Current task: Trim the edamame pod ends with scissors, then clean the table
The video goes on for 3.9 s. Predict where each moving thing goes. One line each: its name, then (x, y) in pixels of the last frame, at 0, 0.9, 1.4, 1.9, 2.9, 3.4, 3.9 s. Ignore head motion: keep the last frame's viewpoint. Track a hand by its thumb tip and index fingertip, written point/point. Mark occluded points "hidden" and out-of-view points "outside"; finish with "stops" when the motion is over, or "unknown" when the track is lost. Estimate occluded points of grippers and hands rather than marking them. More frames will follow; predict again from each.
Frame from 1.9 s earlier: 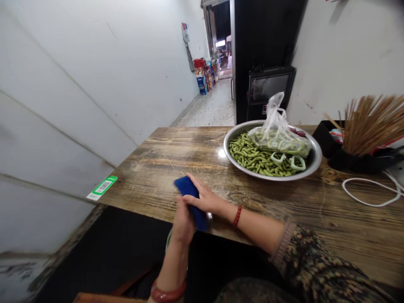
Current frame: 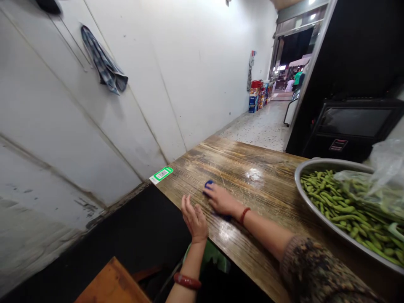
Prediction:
blue cleaning cloth: (210, 186) (185, 193) (270, 240) outside (321, 210) (317, 198) (360, 190)
metal bowl of edamame: (361, 209) (361, 209) (361, 209) (319, 191) (239, 156) (244, 157) (244, 157)
left hand: (196, 207)/(191, 197) (184, 202)/(176, 195) (219, 191)/(212, 182) unknown
right hand: (211, 203)/(205, 195) (186, 199)/(180, 193) (279, 245)/(263, 233) outside (316, 193)/(312, 180) (312, 203)/(304, 192) (343, 175)/(333, 165)

